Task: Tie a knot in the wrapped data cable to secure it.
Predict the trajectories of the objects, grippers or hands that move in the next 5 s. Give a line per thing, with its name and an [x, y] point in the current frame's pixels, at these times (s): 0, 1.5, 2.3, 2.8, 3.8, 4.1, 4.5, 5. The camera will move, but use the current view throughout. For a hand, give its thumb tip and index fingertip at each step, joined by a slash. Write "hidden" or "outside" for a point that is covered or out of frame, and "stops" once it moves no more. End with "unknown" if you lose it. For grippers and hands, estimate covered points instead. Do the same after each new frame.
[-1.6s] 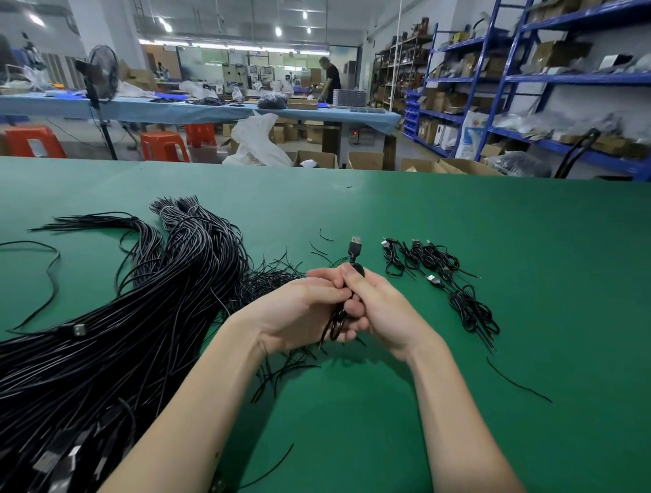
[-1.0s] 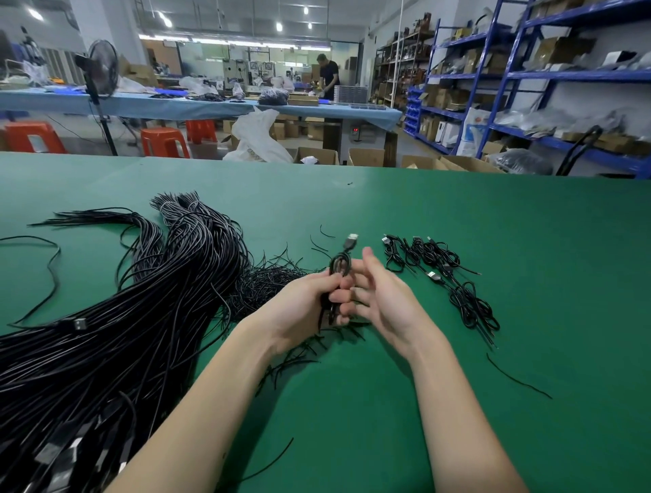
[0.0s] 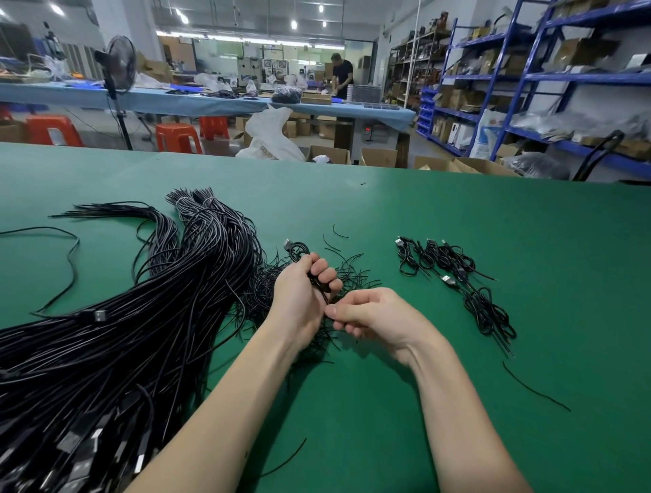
black USB data cable: [313, 274] [361, 272] [338, 262] [325, 259] [330, 263] stops
black twist tie: hidden hidden hidden hidden hidden hidden [380, 277] [372, 329]
left hand: [313, 257]/[313, 260] [361, 278]/[352, 286] [338, 267]/[332, 273] [325, 265]/[322, 271] [330, 269]/[325, 276] stops
right hand: [322, 313]/[333, 317] [356, 264]/[352, 267] [353, 299]/[360, 300] [374, 316]/[373, 319] [371, 322]/[373, 327] [373, 308]/[371, 315] [383, 292]/[382, 295] [366, 333]/[372, 327]

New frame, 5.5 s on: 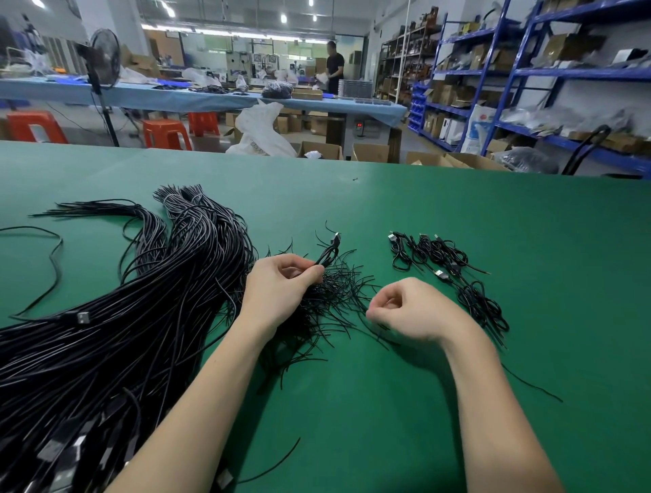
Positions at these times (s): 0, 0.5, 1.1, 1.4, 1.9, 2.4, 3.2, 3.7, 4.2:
black USB data cable: [324, 259] [330, 261] [331, 259] [342, 263] [340, 274] [343, 258] [361, 274] [361, 273] [348, 262]
black twist tie: [367, 316] [363, 289] [366, 274] [352, 282] [347, 280] [363, 265] [355, 279] [356, 278] [347, 270]
left hand: [324, 266]/[319, 273] [331, 267]/[325, 272] [332, 264]/[325, 270] [343, 270]/[337, 274] [344, 277]/[336, 260] [347, 267]/[331, 270] [363, 283]/[351, 281] [363, 286]/[352, 280] [347, 270]/[342, 269]
right hand: [367, 311]/[371, 317] [362, 292]/[359, 287] [365, 281]/[366, 280] [353, 279]/[353, 281] [348, 285]/[346, 286] [365, 277]/[363, 274] [350, 279]/[350, 283] [359, 285]/[353, 285] [347, 284]/[338, 277]

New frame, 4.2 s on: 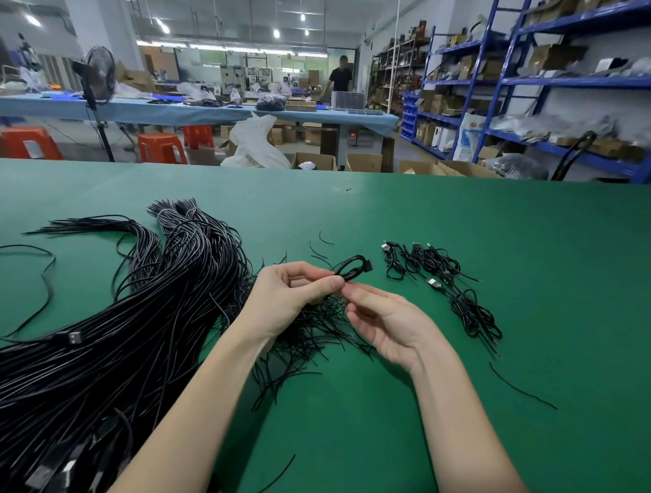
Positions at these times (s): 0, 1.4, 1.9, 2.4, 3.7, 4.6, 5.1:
black USB data cable: [343, 274] [345, 267] [339, 268] [330, 278] [342, 275] [323, 285] [329, 277]
black twist tie: [342, 283] [344, 276] [341, 274] [337, 280] [343, 285] [321, 296] [327, 285]
left hand: [342, 283]/[337, 282] [341, 271]/[336, 267] [344, 268]/[333, 277] [333, 284]/[331, 285] [342, 288]/[333, 281] [321, 298]/[310, 293] [324, 288]/[315, 285]
right hand: [342, 297]/[333, 290] [341, 283]/[336, 279] [337, 282]/[344, 279] [335, 286]/[341, 280] [345, 289]/[337, 287] [316, 300]/[317, 303] [324, 294]/[316, 295]

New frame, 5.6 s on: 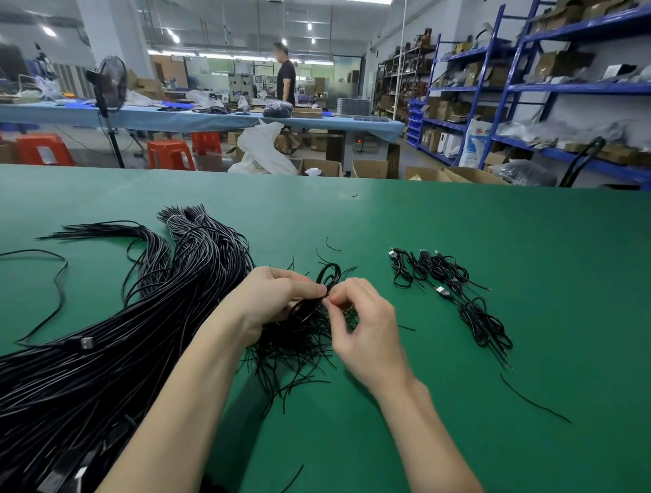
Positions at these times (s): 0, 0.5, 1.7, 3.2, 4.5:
black USB data cable: [322, 285] [328, 269] [334, 272] [326, 282] [326, 274]
black twist tie: [325, 296] [336, 276] stops
left hand: [326, 291]/[320, 292] [330, 279]/[320, 275] [333, 282]/[326, 278] [336, 283]/[324, 284] [330, 280]/[314, 279]
right hand: [330, 302]/[333, 308] [335, 276]/[322, 293] [332, 285]/[323, 297] [341, 287]/[343, 296] [338, 278]/[328, 295]

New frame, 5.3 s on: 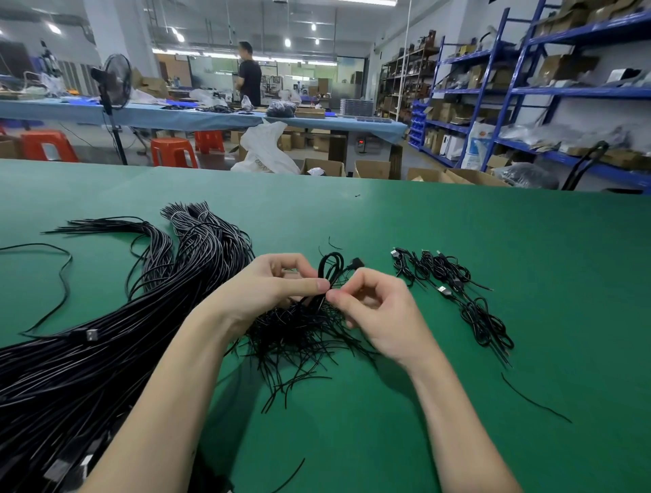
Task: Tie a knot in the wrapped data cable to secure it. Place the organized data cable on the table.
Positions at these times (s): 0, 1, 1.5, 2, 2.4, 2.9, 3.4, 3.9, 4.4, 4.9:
black USB data cable: [327, 280] [338, 275] [328, 274] [337, 283] [352, 287] [370, 299] [392, 300] [431, 302] [448, 305] hidden
black twist tie: [329, 291] [340, 284] [335, 281] [341, 291] hidden hidden hidden hidden hidden hidden
left hand: [331, 286]/[314, 288] [337, 284]/[322, 283] [335, 278]/[319, 278] [338, 293]/[341, 277] [349, 299]/[347, 289] [337, 282]/[346, 294] [348, 295]/[343, 288] [339, 314]/[329, 300] stops
right hand: [326, 296]/[345, 303] [339, 286]/[339, 300] [340, 275]/[337, 294] [344, 285]/[343, 297] [349, 279]/[353, 267] [384, 280]/[383, 268] [397, 291]/[393, 278] [427, 299]/[426, 276] [441, 303]/[440, 287] [432, 305]/[433, 293]

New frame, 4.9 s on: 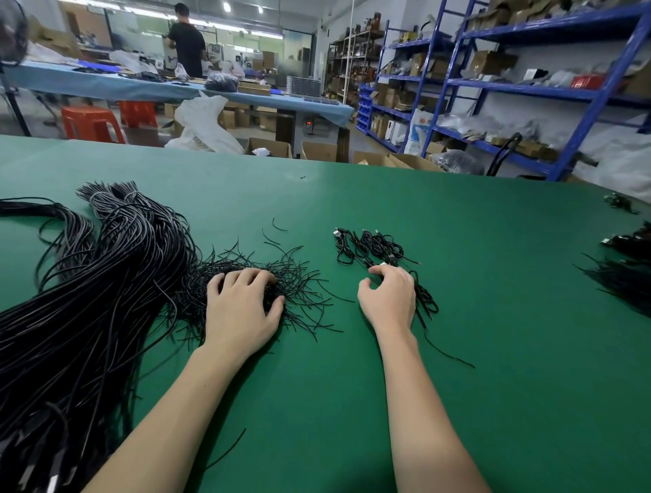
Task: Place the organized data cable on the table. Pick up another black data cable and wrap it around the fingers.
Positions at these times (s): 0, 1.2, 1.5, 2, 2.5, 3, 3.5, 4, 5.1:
black USB data cable: hidden hidden hidden hidden hidden [164, 228] [197, 240] [230, 289] [303, 287]
left hand: [281, 293]/[271, 280] [230, 251]/[215, 245] [193, 277]/[165, 268] [175, 287]/[169, 280] [182, 301]/[172, 293] [196, 250]/[189, 240] [252, 249]/[239, 251] [220, 239]/[219, 264] [305, 315]/[292, 335]
right hand: [370, 279]/[371, 268] [263, 280]/[259, 264] [250, 287]/[242, 273] [236, 290]/[226, 282] [235, 294]/[224, 286] [235, 290]/[231, 276] [253, 265]/[238, 262] [225, 275]/[220, 275] [316, 257]/[285, 249]

